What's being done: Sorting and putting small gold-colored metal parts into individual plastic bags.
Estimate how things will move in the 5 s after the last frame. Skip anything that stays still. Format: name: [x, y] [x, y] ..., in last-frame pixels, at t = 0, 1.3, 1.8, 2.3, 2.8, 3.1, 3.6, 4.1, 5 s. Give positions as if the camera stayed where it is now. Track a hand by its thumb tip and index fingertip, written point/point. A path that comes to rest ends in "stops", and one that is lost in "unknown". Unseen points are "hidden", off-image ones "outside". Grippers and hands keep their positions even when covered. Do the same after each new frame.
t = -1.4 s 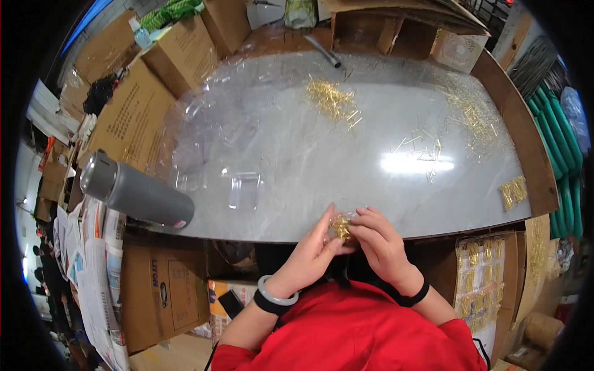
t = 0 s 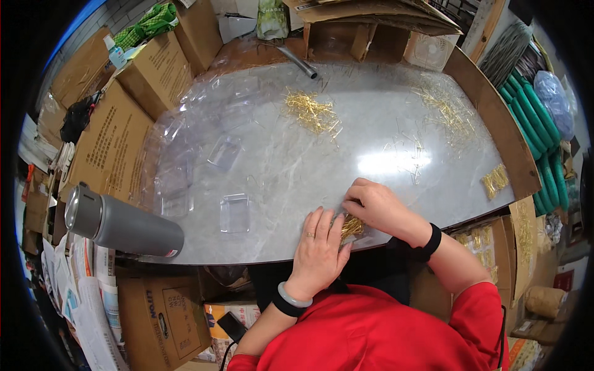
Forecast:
clear plastic tray of gold pins: [349, 226] [339, 226] [338, 226] [340, 228] [340, 229] [341, 230] [338, 232] [341, 229] [350, 219]
left hand: [346, 244]/[340, 218] [341, 244]/[320, 203] [336, 244]/[309, 206] [317, 237]/[311, 229] [315, 234]/[308, 233] [318, 238]/[312, 237] [314, 238]/[309, 236] [325, 226]/[321, 216] [321, 233]/[318, 212]
right hand: [349, 205]/[350, 203] [343, 245]/[352, 208] [334, 233]/[341, 206] [333, 236]/[340, 208] [331, 239]/[338, 210] [332, 239]/[338, 211] [331, 241]/[337, 211] [333, 239]/[341, 207] [343, 239]/[348, 206]

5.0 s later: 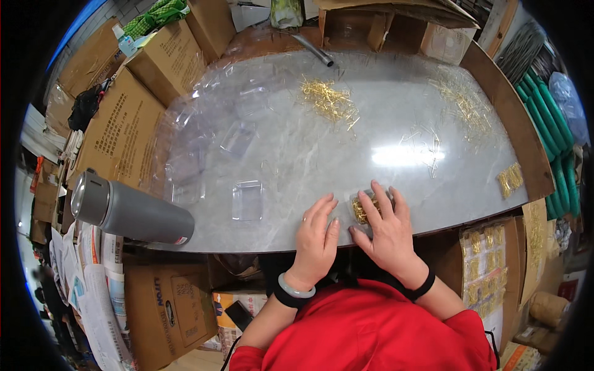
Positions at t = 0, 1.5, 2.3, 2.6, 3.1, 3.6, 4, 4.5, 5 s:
clear plastic tray of gold pins: [365, 209] [325, 191] [314, 186] stops
small bunch of loose gold pins: [424, 151] [379, 184] [374, 181] [371, 203] [383, 205] [383, 211] [381, 214] [368, 215] [367, 213]
left hand: [334, 222]/[332, 201] [313, 204]/[311, 183] [387, 221]/[363, 183] [373, 218]/[351, 181] [374, 232]/[367, 194] [373, 224]/[376, 196] [364, 225]/[368, 191] [350, 235]/[346, 205] [357, 231]/[355, 202]
right hand: [356, 230]/[363, 196] [387, 205]/[375, 178] [384, 171]/[390, 157] [364, 197]/[364, 178] [398, 217]/[396, 190] [384, 215]/[380, 202] [386, 221]/[384, 185] [374, 223]/[373, 203] [386, 220]/[376, 205]

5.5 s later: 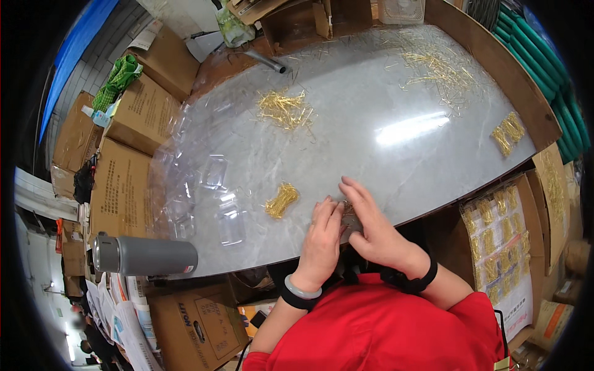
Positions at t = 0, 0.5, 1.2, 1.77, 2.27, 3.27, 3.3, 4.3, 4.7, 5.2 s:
clear plastic tray of gold pins: [281, 200] [281, 200] [281, 200] [281, 200] [281, 200] [285, 195] [287, 195] [311, 220] [312, 219] [316, 220]
small bunch of loose gold pins: [346, 214] [346, 229] [348, 229] [349, 233] [344, 238] [350, 220] [350, 219] [315, 212] hidden hidden
left hand: [342, 227]/[341, 204] [335, 234]/[341, 219] [337, 234]/[343, 216] [343, 235]/[345, 211] [333, 239]/[340, 226] [287, 218]/[274, 195] [290, 218]/[278, 195] [314, 242]/[314, 217] [314, 242]/[313, 217] [316, 242]/[301, 211]
right hand: [357, 227]/[342, 185] [354, 239]/[346, 218] [358, 235]/[351, 213] [353, 235]/[345, 205] [351, 242]/[341, 221] [362, 228]/[363, 222] [363, 226]/[365, 220] [324, 210]/[321, 204] [324, 213]/[319, 201] [330, 218]/[321, 199]

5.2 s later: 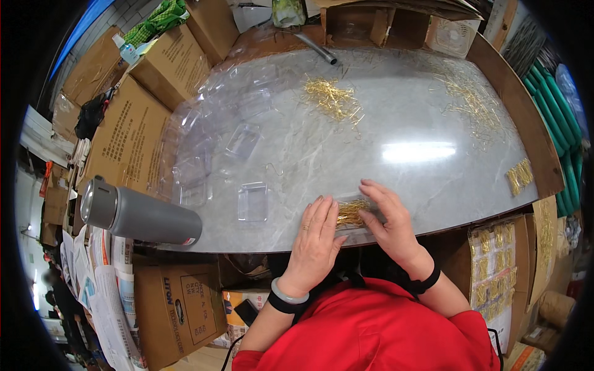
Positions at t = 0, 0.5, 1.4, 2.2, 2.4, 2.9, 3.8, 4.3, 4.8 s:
clear plastic tray of gold pins: [348, 214] [351, 214] [350, 215] [353, 216] [351, 215] [352, 215] [339, 222] [348, 221] [380, 203]
left hand: [339, 237]/[335, 202] [351, 238]/[342, 201] [346, 240]/[339, 198] [355, 237]/[343, 200] [353, 236]/[340, 202] [352, 236]/[342, 203] [338, 254]/[298, 184] [319, 251]/[301, 186] [371, 219]/[359, 184]
right hand: [361, 215]/[359, 194] [367, 214]/[369, 186] [392, 244]/[390, 238] [361, 233]/[362, 198] [364, 230]/[361, 197] [363, 205]/[362, 196] [332, 234]/[345, 197] [341, 235]/[344, 203] [374, 214]/[390, 174]

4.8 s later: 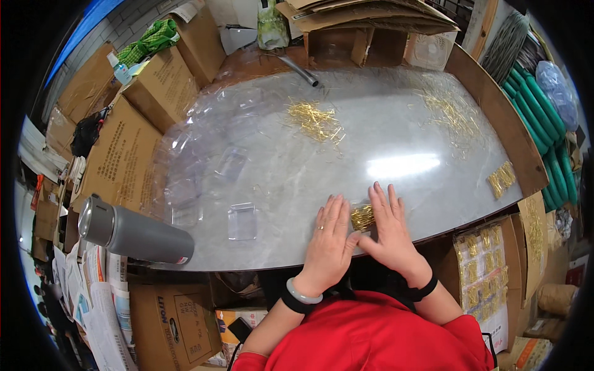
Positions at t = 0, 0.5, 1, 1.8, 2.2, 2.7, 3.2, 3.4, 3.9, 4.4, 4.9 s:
clear plastic tray of gold pins: [362, 217] [381, 215] [471, 199] [489, 195] stops
tangled clump of gold pins: [315, 122] [315, 122] [315, 122] [315, 122] [315, 122] [315, 122] [322, 109] [349, 112] [351, 108] [390, 98] [391, 113]
left hand: [356, 233]/[342, 201] [356, 235]/[354, 207] [361, 236]/[346, 201] [341, 226]/[333, 201] [328, 226]/[320, 201] [362, 233]/[348, 206] [369, 233]/[354, 208] unknown
right hand: [359, 228]/[371, 190] [382, 207]/[385, 187] [477, 204]/[482, 197] [483, 194]/[486, 196] [488, 198]/[487, 200] [354, 150]/[343, 143] [323, 106]/[331, 99] [365, 98]/[361, 99] [350, 115]/[357, 96] [397, 95]/[389, 92] [401, 103]/[388, 98]

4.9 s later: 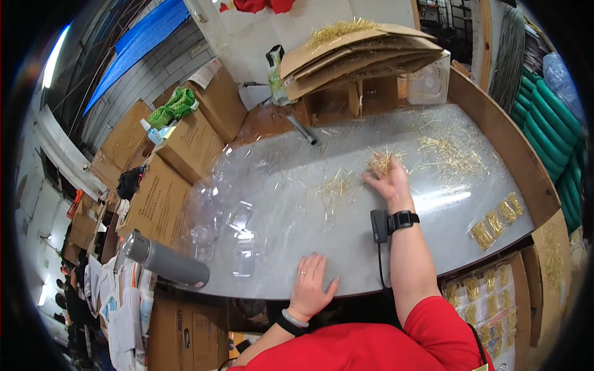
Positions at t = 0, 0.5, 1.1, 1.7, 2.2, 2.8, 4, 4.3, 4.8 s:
tangled clump of gold pins: [381, 163] [399, 153] [391, 173] stops
batch of loose gold pins: [335, 189] [335, 189] [335, 189] [321, 234] [323, 252] [317, 256] [331, 270] stops
left hand: [335, 279]/[324, 258] [336, 277]/[325, 257] [344, 280]/[333, 262] [346, 275]/[324, 250] [332, 283]/[310, 255] [318, 280]/[311, 253] [341, 284]/[327, 253] [341, 282]/[313, 248] [340, 283]/[322, 251]
right hand: [391, 151]/[380, 147] [401, 148]/[393, 147] [389, 161]/[383, 146] [349, 244]/[339, 232] [336, 271]/[340, 239] [326, 294]/[338, 253] [344, 226]/[341, 218] [343, 252]/[332, 248] [345, 249]/[342, 245]

